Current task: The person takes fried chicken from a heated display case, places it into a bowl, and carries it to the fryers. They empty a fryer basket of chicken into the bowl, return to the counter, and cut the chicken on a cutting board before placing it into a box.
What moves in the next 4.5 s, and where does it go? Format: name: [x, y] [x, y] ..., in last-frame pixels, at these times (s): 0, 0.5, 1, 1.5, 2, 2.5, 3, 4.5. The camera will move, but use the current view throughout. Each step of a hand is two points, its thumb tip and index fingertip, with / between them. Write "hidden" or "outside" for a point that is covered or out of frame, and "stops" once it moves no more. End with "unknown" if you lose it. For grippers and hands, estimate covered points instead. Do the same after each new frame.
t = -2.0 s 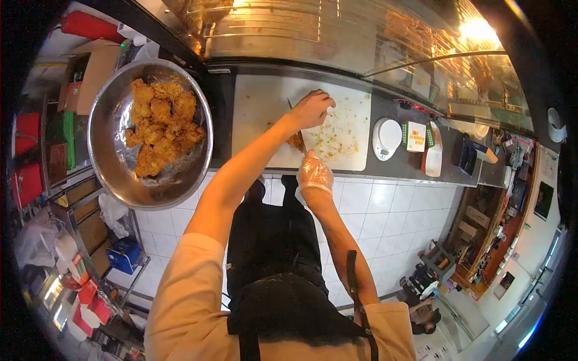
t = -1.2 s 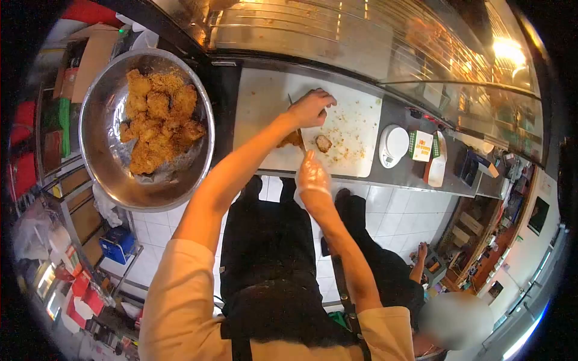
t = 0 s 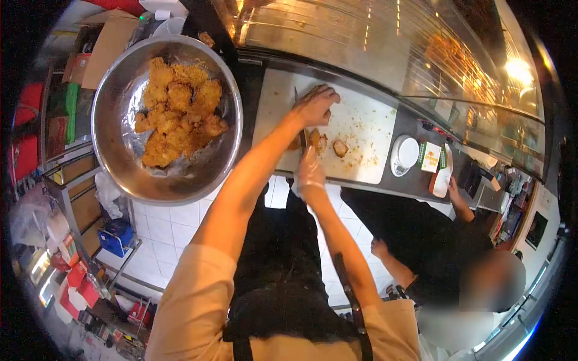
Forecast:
white-handled chef's knife: [303, 134] [294, 135] [328, 106] [340, 116] stops
chopped fried chicken: [314, 140] [314, 140] [314, 140] [297, 140] [300, 143] [307, 126] [361, 148] [458, 196]
left hand: [326, 109]/[337, 101] [319, 112]/[329, 104] [286, 169]/[285, 159] [259, 224]/[254, 212] [241, 221]/[234, 206] [255, 207]/[250, 191] [339, 173]/[335, 163] [281, 198]/[278, 186]
right hand: [304, 167]/[311, 149] [297, 154]/[294, 160] [345, 128]/[352, 117] [282, 147]/[304, 125] [285, 143]/[293, 131] [311, 117]/[305, 114] [366, 138]/[357, 130] [358, 157]/[360, 149]

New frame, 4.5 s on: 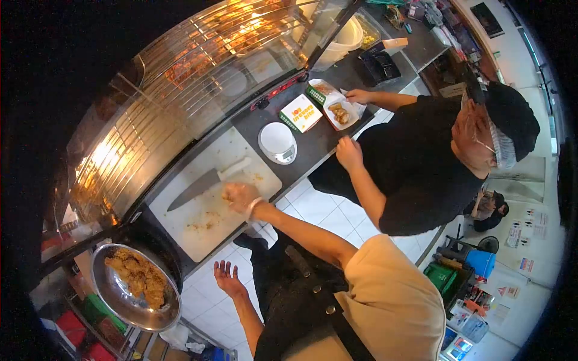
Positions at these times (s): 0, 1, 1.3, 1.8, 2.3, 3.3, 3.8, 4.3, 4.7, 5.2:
sliding glass door of display case: [244, 59] [244, 59] [244, 59] [244, 59] [244, 59] [244, 59] [244, 59] [244, 59] [249, 55] [186, 102]
left hand: [216, 271]/[216, 262] [206, 296]/[199, 289] [151, 306]/[144, 300] [189, 207]/[129, 168] unknown
right hand: [229, 200]/[227, 192] [183, 265]/[180, 253] [172, 263]/[169, 254] [234, 236]/[227, 229] unknown

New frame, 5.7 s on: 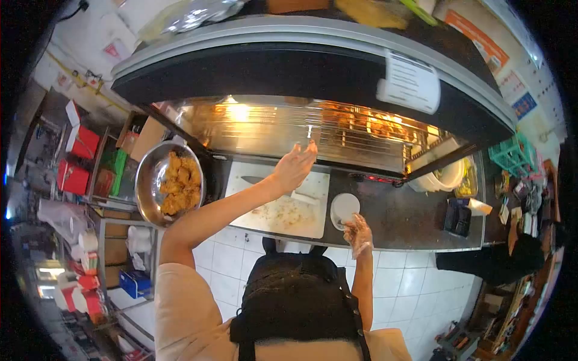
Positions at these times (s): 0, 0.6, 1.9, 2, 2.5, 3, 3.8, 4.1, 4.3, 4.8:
large steel bowl: [169, 183] [172, 186] [292, 237] [293, 236] [298, 236] [299, 233] stops
handful of fried chicken pieces: [182, 169] [182, 169] [182, 169] [182, 169] [300, 210] [300, 213] [305, 221] [308, 213] [360, 139] [327, 59]
left hand: [303, 167]/[311, 149] [165, 228]/[159, 239] [301, 283]/[298, 281] [302, 281]/[298, 279] [308, 279]/[306, 277] [311, 279]/[303, 273] [307, 281]/[300, 277] [309, 282]/[302, 278] [308, 281]/[301, 277] [312, 280]/[312, 277]
right hand: [358, 218]/[354, 214] [286, 222]/[286, 218] [356, 234]/[355, 219] [320, 245]/[315, 229] [306, 231]/[297, 222] [307, 222]/[303, 211] [309, 235]/[304, 214] [306, 227]/[304, 206] [356, 135]/[356, 121] [351, 56]/[351, 44]

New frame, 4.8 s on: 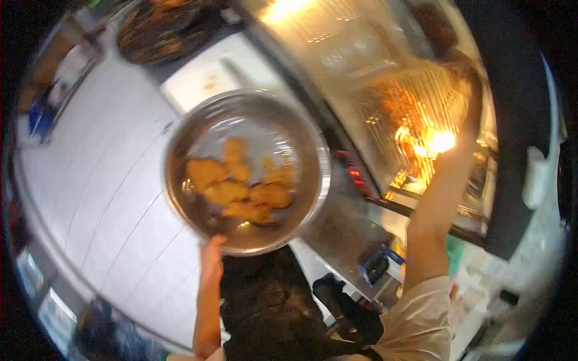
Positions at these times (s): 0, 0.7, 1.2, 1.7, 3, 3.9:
large steel bowl: [247, 171] [244, 172] [246, 170] [239, 171] [244, 170] [261, 178]
handful of fried chicken pieces: [447, 59] [459, 80] [459, 80] [459, 80] [459, 80] hidden
handful of fried chicken pieces: [217, 176] [217, 176] [204, 177] [252, 150] [469, 99] hidden
handful of fried chicken pieces: [260, 202] [260, 202] [260, 202] [260, 202] [231, 194] [234, 196]
left hand: [223, 240]/[223, 235] [222, 237]/[216, 229] [223, 238]/[220, 230] [216, 239]/[208, 227] [221, 236]/[213, 225] [221, 231]/[226, 226]
right hand: [467, 83]/[475, 78] [268, 161]/[273, 143] [213, 195]/[215, 172] [258, 189]/[262, 172] [251, 195]/[250, 176] [239, 213]/[243, 198]

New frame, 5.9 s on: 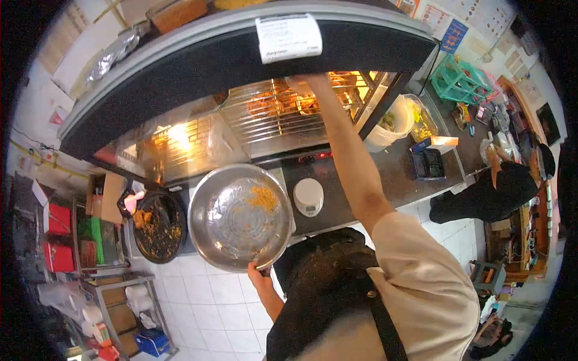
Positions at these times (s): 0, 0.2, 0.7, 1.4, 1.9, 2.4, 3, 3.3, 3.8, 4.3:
large steel bowl: [240, 218] [240, 218] [239, 219] [239, 218] [239, 218] [239, 218] [240, 219] [188, 234] [146, 240] [150, 244]
left hand: [252, 261]/[255, 258] [248, 262]/[253, 258] [238, 269]/[241, 266] [224, 267]/[210, 274] [300, 222]/[289, 209] [295, 222]/[290, 215] [243, 228]/[230, 224] [190, 248]/[177, 244] [158, 251]/[150, 251] [181, 224]/[172, 218]
right hand: [313, 50]/[295, 46] [324, 44]/[302, 35] [331, 47]/[310, 33] [305, 96]/[310, 84] [272, 202]/[266, 203] [276, 218]/[270, 220] [287, 216]/[290, 210] [238, 234]/[239, 234] [172, 237]/[174, 228] [239, 227]/[237, 222]

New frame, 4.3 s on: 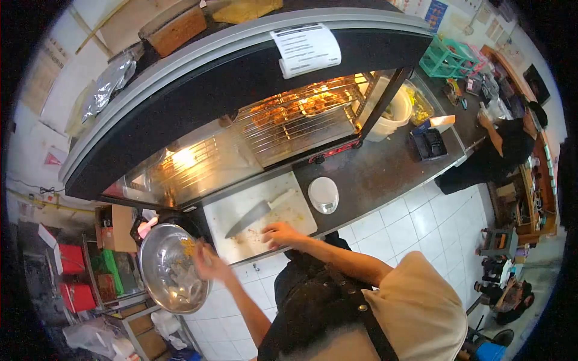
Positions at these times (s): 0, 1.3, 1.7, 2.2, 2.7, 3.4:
white paper receipt: [306, 50] [306, 50] [306, 50] [304, 83] stops
sliding glass door of display case: [208, 162] [324, 116] [351, 133] stops
left hand: [208, 245]/[198, 241] [398, 135]/[378, 109] [320, 99]/[280, 84] [317, 118]/[285, 104] [314, 129]/[287, 118] [316, 130]/[286, 119]
right hand: [265, 237]/[261, 233] [401, 178]/[396, 173] [363, 36]/[350, 19] [330, 35]/[315, 17] [329, 37]/[314, 22] [328, 38]/[313, 22]

